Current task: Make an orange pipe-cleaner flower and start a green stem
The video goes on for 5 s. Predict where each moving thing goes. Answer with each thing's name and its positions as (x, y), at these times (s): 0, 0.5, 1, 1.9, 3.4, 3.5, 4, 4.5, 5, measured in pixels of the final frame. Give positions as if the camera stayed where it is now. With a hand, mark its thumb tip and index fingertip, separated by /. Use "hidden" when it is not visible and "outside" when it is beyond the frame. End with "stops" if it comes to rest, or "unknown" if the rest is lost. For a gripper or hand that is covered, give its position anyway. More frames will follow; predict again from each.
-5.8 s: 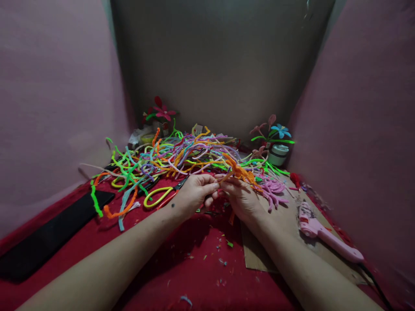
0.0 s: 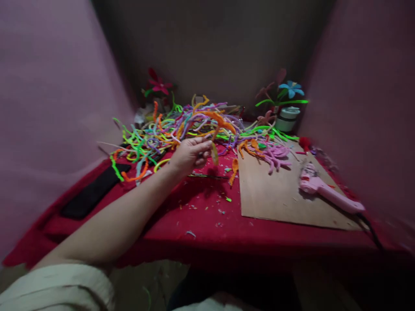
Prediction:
orange pipe-cleaner flower: (219, 122) (221, 128) (229, 128) (225, 129) (235, 135) (235, 138) (233, 134) (235, 133) (236, 136)
yellow tape roll: (215, 154) (215, 157) (214, 159) (224, 162) (227, 166) stops
left hand: (213, 145)/(208, 149) (211, 143)/(206, 150) (216, 144)/(208, 155) (215, 145)/(209, 155) (220, 151)/(216, 160) (218, 152)/(217, 157) (218, 151)/(215, 157) (222, 154)/(219, 162) (219, 155)/(220, 157)

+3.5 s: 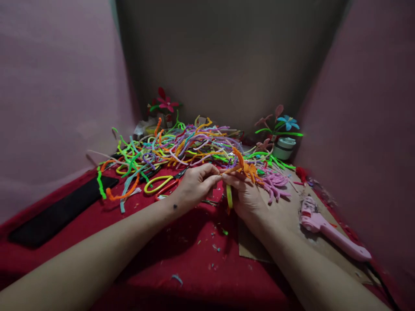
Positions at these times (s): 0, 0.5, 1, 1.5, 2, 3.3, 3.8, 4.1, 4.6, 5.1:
orange pipe-cleaner flower: (241, 165) (240, 161) (242, 161) (242, 163) (237, 157) (244, 157) (247, 157) (243, 157) (246, 155) (248, 157)
left hand: (222, 178)/(221, 183) (223, 177)/(220, 183) (227, 180)/(223, 190) (222, 180)/(223, 183) (220, 174)/(218, 179) (226, 179)/(225, 185) (225, 181)/(224, 189) (227, 185)/(225, 187) (224, 178)/(220, 185) (226, 179)/(223, 190)

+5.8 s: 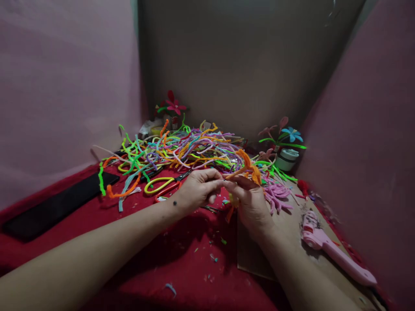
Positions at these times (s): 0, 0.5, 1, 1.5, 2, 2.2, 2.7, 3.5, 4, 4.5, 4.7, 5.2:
orange pipe-cleaner flower: (249, 167) (252, 165) (251, 167) (254, 170) (255, 172) (253, 166) (256, 166) (251, 162) (251, 162) (260, 157) (258, 170) (257, 180)
yellow tape roll: (234, 200) (233, 200) (233, 201) (234, 200) (234, 198) (234, 198) (235, 196) (231, 196) (236, 196) (253, 193) (253, 197) (254, 204)
left hand: (225, 182)/(223, 187) (227, 186)/(226, 197) (229, 187)/(222, 190) (228, 190)/(229, 197) (226, 187)/(223, 192) (225, 184)/(221, 189) (225, 190)/(224, 195) (225, 187)/(227, 196) (228, 187)/(228, 196) (222, 175)/(224, 188) (222, 181)/(220, 190) (223, 189)/(218, 195)
right hand: (224, 184)/(227, 180) (228, 185)/(224, 179) (225, 187)/(223, 176) (230, 187)/(226, 178) (227, 183)/(224, 177) (226, 185)/(223, 174) (231, 186)/(225, 176) (230, 184)/(226, 181) (230, 183)/(223, 176) (242, 176)/(241, 177) (245, 190)/(244, 193) (246, 192)/(247, 202)

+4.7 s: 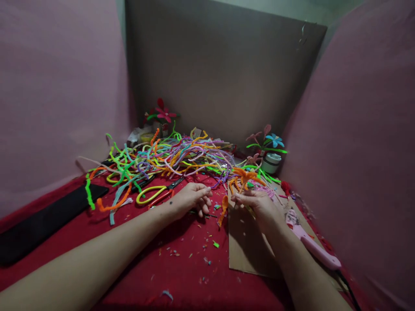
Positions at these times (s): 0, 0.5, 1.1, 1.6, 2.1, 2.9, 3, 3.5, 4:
orange pipe-cleaner flower: (245, 177) (245, 185) (243, 186) (246, 188) stops
yellow tape roll: (241, 202) (242, 207) (244, 213) (251, 213) stops
left hand: (213, 189)/(211, 197) (214, 195)/(210, 201) (214, 201)/(213, 206) (210, 188)/(207, 195) (211, 190)/(208, 195) (177, 178)/(181, 178) (176, 175)/(179, 176) (192, 160)/(188, 141) (184, 178)/(188, 178)
right hand: (234, 196)/(234, 198) (236, 197)/(237, 206) (241, 198)/(242, 199) (191, 221)/(196, 227) (188, 224)/(197, 234) (195, 215)/(202, 229) stops

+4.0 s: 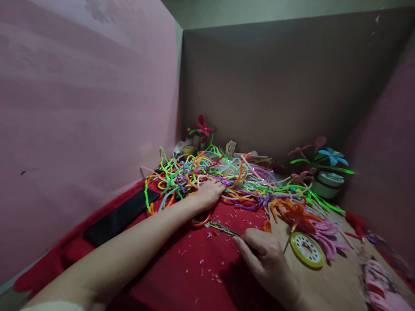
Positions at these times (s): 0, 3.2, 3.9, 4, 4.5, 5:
green pipe cleaner: (169, 169) (169, 158) (227, 173) (249, 202) (243, 213) (233, 208)
left hand: (222, 191)/(226, 190) (172, 142)/(171, 145) (232, 151)/(228, 158) (256, 180)/(251, 188) (251, 188)/(255, 193) (218, 165)/(220, 166)
right hand: (239, 239)/(250, 260) (236, 237)/(247, 257) (251, 214)/(244, 211) (259, 208)/(247, 202) (244, 221)/(237, 228) (236, 230)/(228, 232)

